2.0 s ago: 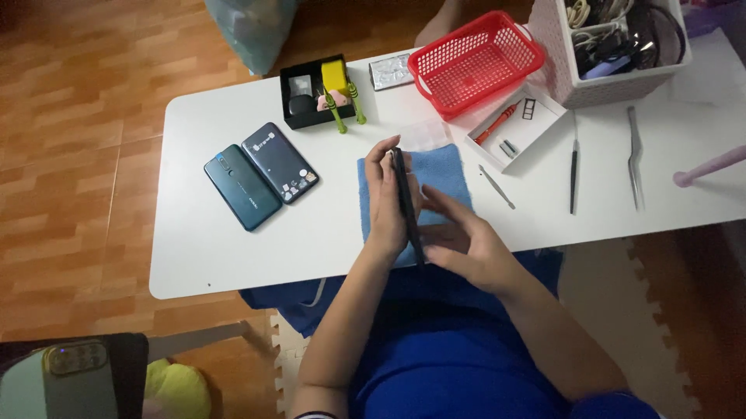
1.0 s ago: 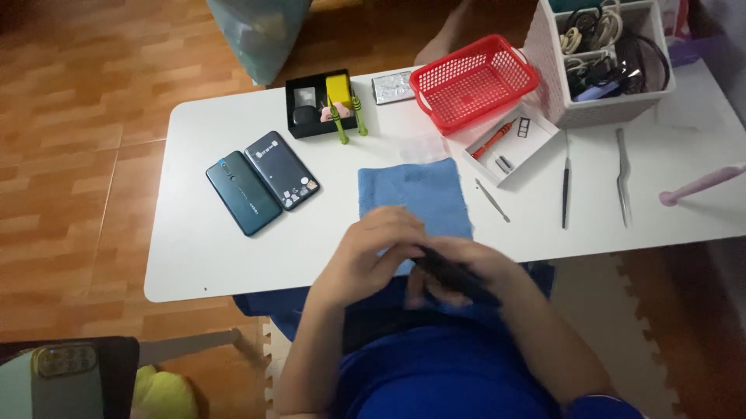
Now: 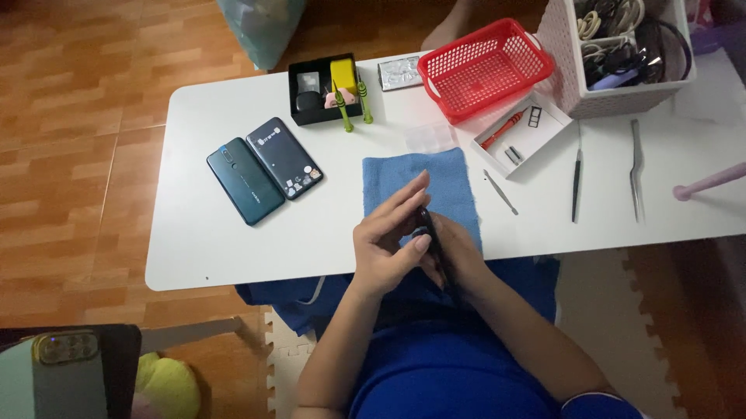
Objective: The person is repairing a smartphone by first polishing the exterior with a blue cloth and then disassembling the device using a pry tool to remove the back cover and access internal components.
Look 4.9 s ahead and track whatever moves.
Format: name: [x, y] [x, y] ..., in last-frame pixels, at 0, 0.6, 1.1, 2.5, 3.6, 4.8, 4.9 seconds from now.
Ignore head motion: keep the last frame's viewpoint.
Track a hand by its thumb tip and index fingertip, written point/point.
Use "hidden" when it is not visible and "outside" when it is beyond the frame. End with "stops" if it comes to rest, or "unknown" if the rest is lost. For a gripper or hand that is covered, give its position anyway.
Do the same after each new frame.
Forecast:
left hand: [433, 240]/[424, 193] [432, 237]/[426, 203] [436, 248]/[427, 201] [443, 270]/[416, 187] [450, 288]/[413, 187] stops
right hand: [436, 219]/[409, 229] [437, 219]/[409, 227] [435, 224]/[408, 225] [432, 218]/[411, 233] [435, 219]/[405, 225] [436, 213]/[421, 241] [440, 214]/[424, 245]

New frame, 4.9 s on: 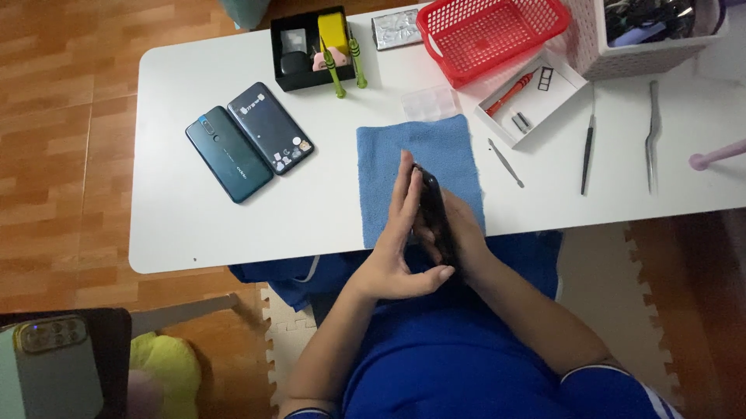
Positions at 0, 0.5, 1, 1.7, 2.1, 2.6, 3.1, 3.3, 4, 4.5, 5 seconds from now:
left hand: [456, 272]/[418, 169] [458, 269]/[430, 188] [458, 273]/[429, 190] [459, 276]/[429, 189] [459, 280]/[434, 205] [454, 277]/[433, 207] [459, 283]/[437, 205] [459, 284]/[438, 205] [457, 286]/[433, 205] [457, 290]/[436, 204] [456, 285]/[446, 231]
right hand: [442, 188]/[424, 222] [436, 186]/[419, 223] [440, 187]/[419, 211] [440, 189]/[421, 210] [439, 187]/[418, 215] [440, 188]/[414, 205] [440, 186]/[414, 207] [441, 186]/[417, 207] [439, 185]/[418, 208] [440, 184]/[416, 209] [444, 183]/[414, 196]

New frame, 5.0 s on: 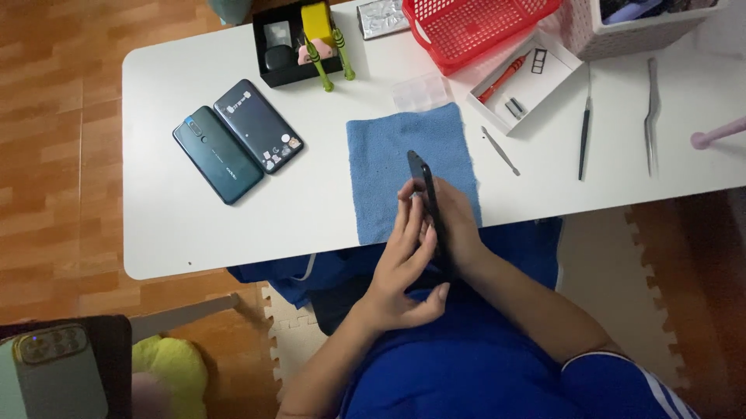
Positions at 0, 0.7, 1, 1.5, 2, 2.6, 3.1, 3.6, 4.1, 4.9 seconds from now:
left hand: [449, 282]/[436, 229] [448, 284]/[437, 236] [446, 287]/[438, 239] [444, 284]/[434, 238] [445, 281]/[444, 268] [431, 282]/[431, 272] [433, 282]/[432, 273] [435, 281]/[433, 275] [433, 280]/[432, 267] [434, 274]/[427, 263]

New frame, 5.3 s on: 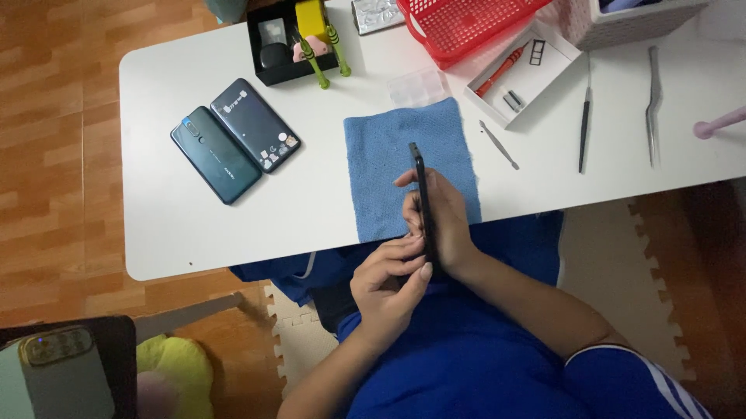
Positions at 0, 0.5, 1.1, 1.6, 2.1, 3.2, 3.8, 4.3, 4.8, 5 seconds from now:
left hand: [432, 267]/[424, 259] [431, 264]/[424, 256] [433, 264]/[425, 256] [429, 263]/[421, 257] [427, 252]/[418, 249] [432, 262]/[422, 265] [435, 264]/[423, 266] [431, 258]/[421, 263] [419, 247]/[413, 251] [421, 247]/[413, 249]

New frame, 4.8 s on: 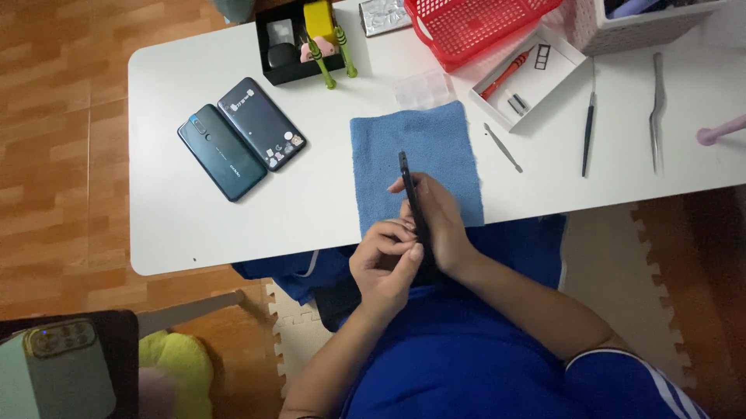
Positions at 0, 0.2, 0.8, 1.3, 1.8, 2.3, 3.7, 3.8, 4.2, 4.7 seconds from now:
black smartphone body: [415, 212] [416, 211] [417, 211] [415, 211] [412, 213] [408, 216] [410, 223] [410, 223] [403, 235] [426, 188]
black phone back cover: [417, 212] [418, 211] [419, 211] [417, 211] [415, 213] [411, 215] [415, 223] [415, 223] [407, 234] [429, 188]
left hand: [421, 245]/[415, 249] [423, 245]/[415, 247] [418, 225]/[413, 225] [411, 205]/[405, 208] [398, 186]/[392, 189] [392, 190]/[383, 197] [396, 212]/[384, 224] [396, 211]/[386, 223] [391, 190]/[385, 204] [457, 250]/[406, 138]
right hand: [422, 178]/[392, 187] [422, 179]/[393, 187] [417, 181]/[391, 190] [419, 178]/[390, 191] [419, 179]/[391, 193] [418, 183]/[389, 201] [435, 203]/[410, 189] [434, 204]/[408, 189] [425, 214]/[400, 195] [446, 175]/[432, 163]

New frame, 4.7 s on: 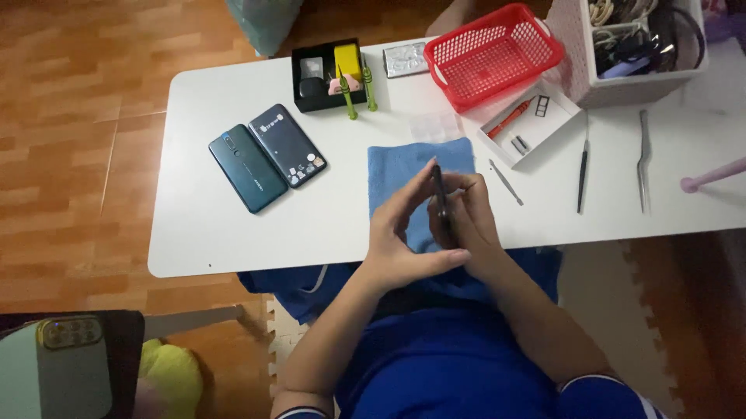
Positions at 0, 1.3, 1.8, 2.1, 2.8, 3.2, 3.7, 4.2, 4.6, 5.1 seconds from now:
black smartphone body: [442, 206] [431, 198] [427, 197] [413, 203] [413, 223] [412, 229] [420, 237] [422, 241] [410, 236] [427, 204]
black phone back cover: [444, 206] [436, 197] [435, 192] [420, 200] [421, 219] [419, 223] [432, 203] [475, 164] [472, 169] [531, 170]
left hand: [468, 262]/[427, 160] [446, 226]/[405, 155] [453, 224]/[403, 163] [439, 230]/[389, 177] [398, 248]/[383, 195] [399, 254]/[397, 206] [400, 256]/[389, 212] [401, 275]/[393, 220] [397, 275]/[381, 218] [412, 236]/[403, 183]
right hand: [460, 196]/[447, 186] [448, 206]/[438, 187] [448, 201]/[451, 172] [438, 214]/[441, 181] [424, 248]/[419, 205] [426, 250]/[422, 215] [435, 233]/[427, 192] [479, 173]/[459, 178] [478, 175]/[458, 167] [529, 186]/[505, 174]

